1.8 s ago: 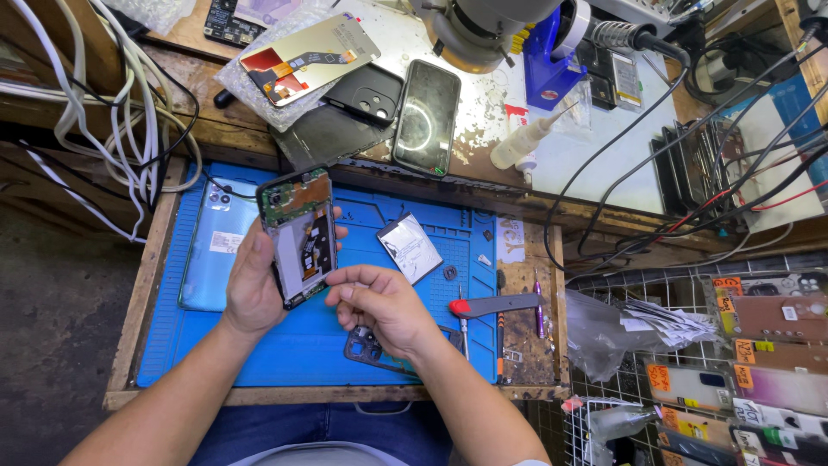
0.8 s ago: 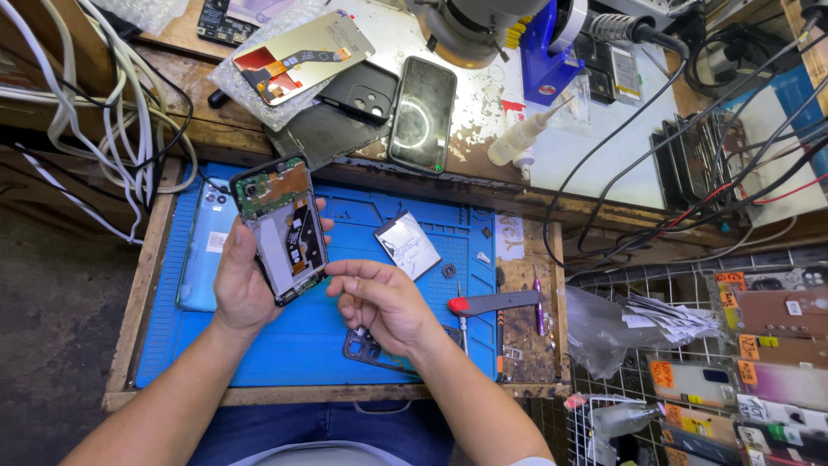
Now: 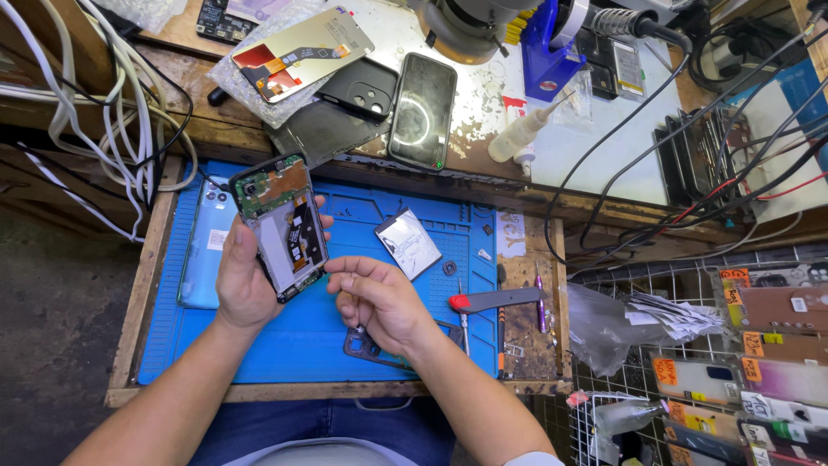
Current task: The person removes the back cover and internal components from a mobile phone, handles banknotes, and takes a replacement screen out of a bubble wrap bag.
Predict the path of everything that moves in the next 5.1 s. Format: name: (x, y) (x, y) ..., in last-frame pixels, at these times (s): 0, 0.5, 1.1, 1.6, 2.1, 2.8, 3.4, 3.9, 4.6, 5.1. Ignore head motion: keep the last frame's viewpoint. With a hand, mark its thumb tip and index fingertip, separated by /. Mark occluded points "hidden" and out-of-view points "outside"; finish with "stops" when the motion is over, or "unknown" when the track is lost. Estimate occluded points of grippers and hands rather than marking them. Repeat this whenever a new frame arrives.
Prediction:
opened phone with exposed circuit board: (281, 225) (271, 222) (279, 226) (294, 230) (300, 231) (309, 237) (303, 233) (308, 234) (340, 261) (345, 264)
left hand: (236, 230)/(288, 188) (227, 227)/(284, 186) (232, 227)/(294, 191) (245, 206)/(316, 194) (252, 204)/(321, 194) (263, 215)/(328, 206) (259, 206)/(324, 199) (264, 209)/(330, 204) (322, 247)/(360, 229) (350, 272)/(362, 237)
right hand: (344, 279)/(327, 267) (338, 297)/(320, 265) (349, 279)/(334, 268) (332, 283)/(336, 278) (341, 276)/(344, 265) (336, 287)/(350, 259) (337, 284)/(345, 254) (337, 286)/(344, 254) (377, 241)/(377, 219) (374, 243)/(375, 227)

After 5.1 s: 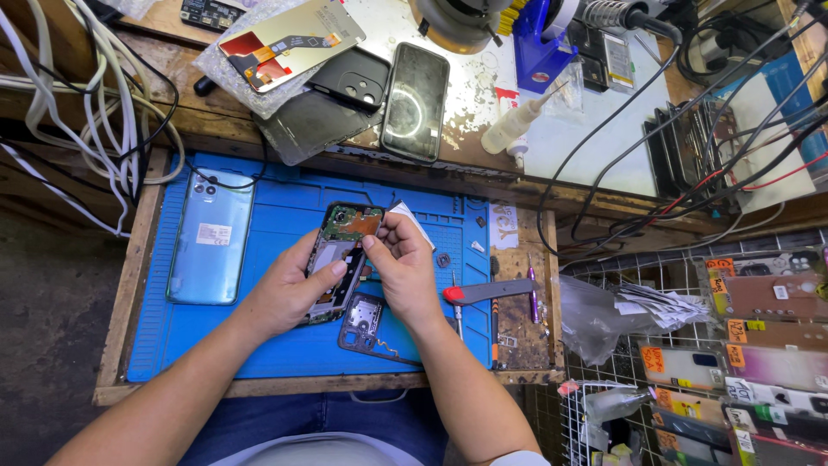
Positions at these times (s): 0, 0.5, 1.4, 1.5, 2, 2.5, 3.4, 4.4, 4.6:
opened phone with exposed circuit board: (338, 259) (339, 263) (341, 264) (333, 259) (300, 222) (324, 222) (337, 228) (329, 238) (328, 239)
flat silver phone battery: (409, 215) (409, 215) (409, 215) (409, 215) (395, 229) (385, 224) (339, 247) (325, 258) (324, 259)
left hand: (343, 266)/(354, 232) (345, 272)/(353, 234) (346, 272)/(357, 233) (339, 261)/(351, 228) (298, 221)/(307, 192) (321, 238)/(327, 194) (337, 249)/(341, 210) (303, 218)/(332, 212) (317, 223)/(335, 213)
right hand: (367, 237)/(367, 221) (365, 240)/(366, 226) (368, 241)/(366, 229) (382, 235)/(378, 219) (391, 249)/(409, 223) (406, 227)/(402, 215) (357, 246)/(361, 228) (353, 250)/(357, 240) (350, 251)/(353, 241)

